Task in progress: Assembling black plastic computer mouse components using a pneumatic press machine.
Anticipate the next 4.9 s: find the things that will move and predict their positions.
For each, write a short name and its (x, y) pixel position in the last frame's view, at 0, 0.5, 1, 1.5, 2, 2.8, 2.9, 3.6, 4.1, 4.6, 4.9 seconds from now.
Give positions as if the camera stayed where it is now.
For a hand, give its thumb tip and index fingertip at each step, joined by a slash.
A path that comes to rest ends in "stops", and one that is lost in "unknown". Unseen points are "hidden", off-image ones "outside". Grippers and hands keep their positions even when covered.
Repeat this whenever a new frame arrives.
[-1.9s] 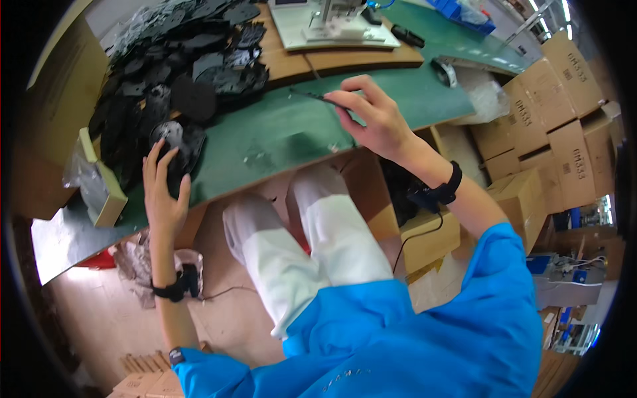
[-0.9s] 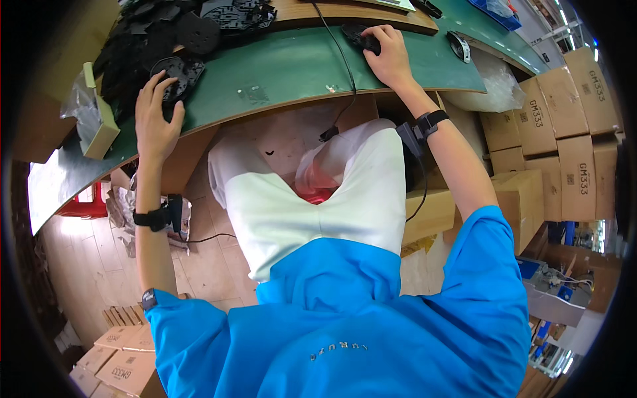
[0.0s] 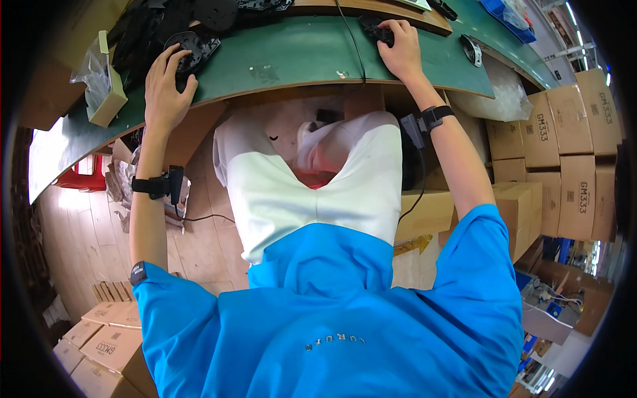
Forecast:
black plastic mouse base plate: (376, 30) (376, 30) (376, 30) (377, 31) (378, 28) (374, 35) (373, 34) (383, 27) outside outside outside
black plastic mouse base plate: (183, 53) (185, 53) (183, 54) (182, 55) (183, 53) (184, 76) (184, 75) (260, 49) (325, 1) outside outside
right hand: (382, 40)/(382, 27) (382, 40)/(382, 26) (382, 39)/(383, 25) (382, 40)/(383, 26) (383, 39)/(383, 24) (390, 54)/(382, 32) (389, 54)/(383, 33) (380, 50)/(382, 33) outside outside outside

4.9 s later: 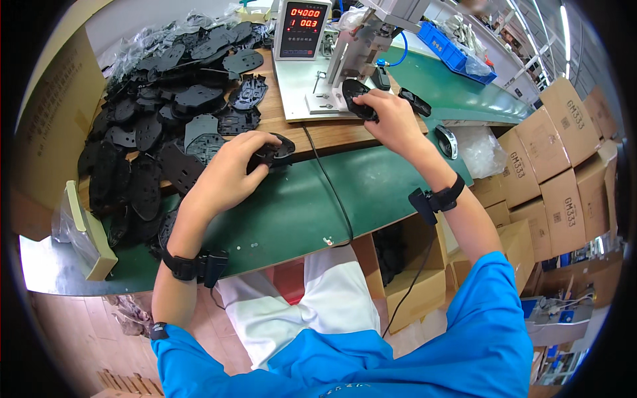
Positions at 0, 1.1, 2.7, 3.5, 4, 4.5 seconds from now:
black plastic mouse base plate: (359, 99) (362, 99) (362, 101) (374, 180) stops
black plastic mouse base plate: (274, 150) (243, 123) hidden (267, 145) (289, 171) (347, 129)
left hand: (260, 168)/(275, 142) (245, 142)/(246, 119) unknown
right hand: (372, 121)/(359, 102) (375, 119)/(363, 101) (375, 119)/(363, 101) (382, 203)/(378, 179) (287, 197)/(286, 173) (354, 141)/(342, 127)

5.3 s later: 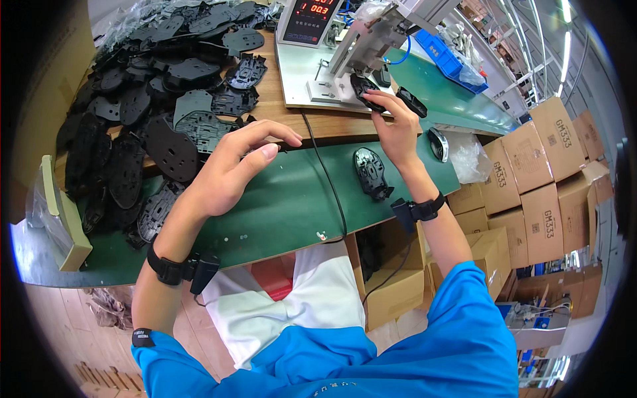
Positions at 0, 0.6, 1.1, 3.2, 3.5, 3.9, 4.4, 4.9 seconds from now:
black plastic mouse base plate: (368, 94) (368, 93) (367, 96) (306, 153) (304, 153) (283, 144) stops
right hand: (377, 111)/(368, 95) (377, 112)/(368, 96) (375, 118)/(365, 96) (331, 183)/(305, 158) (326, 189)/(301, 160) (321, 179)/(313, 147) (370, 93)/(384, 98) (368, 88)/(379, 86)

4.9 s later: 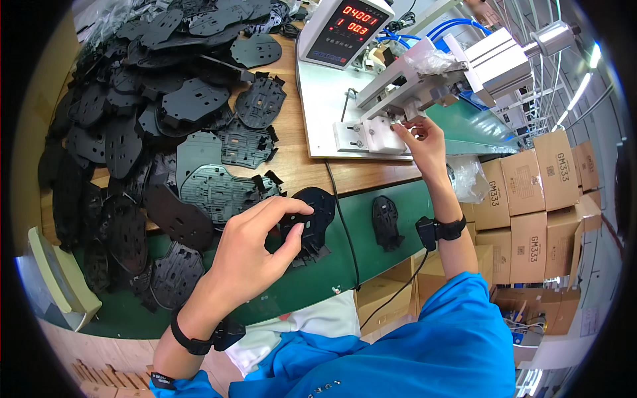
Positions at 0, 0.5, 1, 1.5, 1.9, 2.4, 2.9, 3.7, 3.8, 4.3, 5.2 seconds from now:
black plastic mouse base plate: (309, 224) (310, 223) (310, 223) (309, 223) (307, 220) (305, 218) (303, 217) (278, 176) (276, 170) (247, 151) (247, 151)
left hand: (298, 229)/(305, 211) (299, 229)/(305, 211) (298, 228)/(305, 210) (298, 228)/(304, 209) (298, 226)/(301, 208) (295, 225)/(299, 204) (296, 224)/(299, 203) (271, 200)/(270, 154) (271, 199)/(268, 146) (256, 196)/(266, 152) (239, 220)/(249, 189)
right hand: (395, 128)/(405, 123) (395, 124)/(404, 123) (394, 118)/(400, 119) (394, 117)/(402, 124) (396, 120)/(401, 117) (396, 120)/(402, 119) (396, 120)/(402, 119) (345, 233)/(350, 223) (345, 234)/(350, 222) (344, 240)/(346, 227) (337, 274)/(333, 260)

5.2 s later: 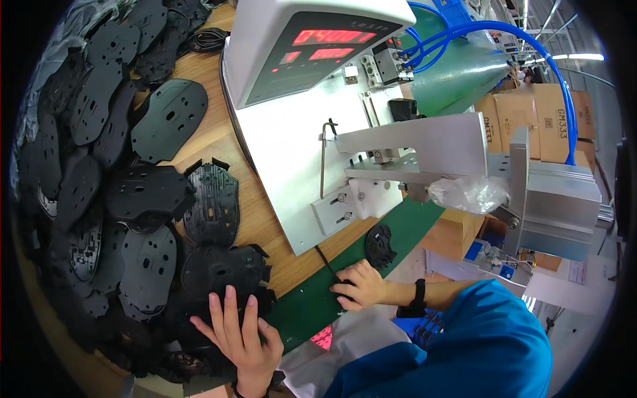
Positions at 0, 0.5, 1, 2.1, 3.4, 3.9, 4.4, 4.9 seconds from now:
left hand: (253, 322)/(249, 299) (305, 329)/(308, 315) (316, 334)/(321, 314) (306, 331)/(314, 309) (280, 344)/(279, 320) (278, 345)/(282, 325) (281, 348)/(285, 327) (282, 353)/(282, 331)
right hand: (339, 297)/(334, 287) (336, 296)/(331, 286) (334, 294)/(328, 282) (331, 292)/(325, 279) (322, 302)/(319, 289) (323, 305)/(318, 292) stops

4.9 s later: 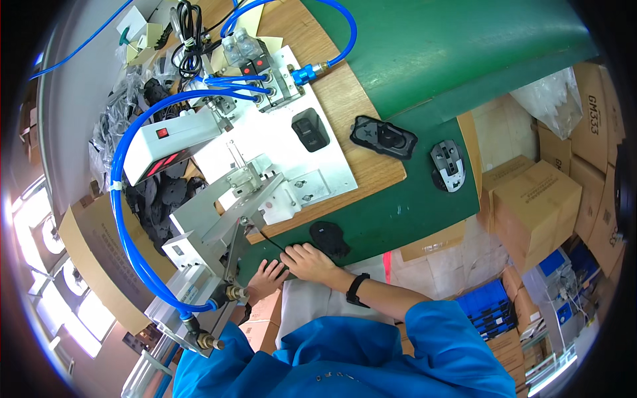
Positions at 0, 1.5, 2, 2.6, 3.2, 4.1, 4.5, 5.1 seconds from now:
left hand: (281, 285)/(286, 270) (282, 284)/(278, 268) (269, 281)/(265, 269) (255, 248)/(248, 256) (269, 250)/(261, 257) (277, 257)/(274, 249) (285, 250)/(281, 244) (278, 240)/(274, 241)
right hand: (291, 264)/(287, 254) (314, 276)/(314, 268) (342, 293)/(345, 286) (334, 293)/(339, 285) (330, 286)/(335, 279) (373, 283)/(378, 274) (352, 238)/(358, 233) (350, 220)/(362, 232)

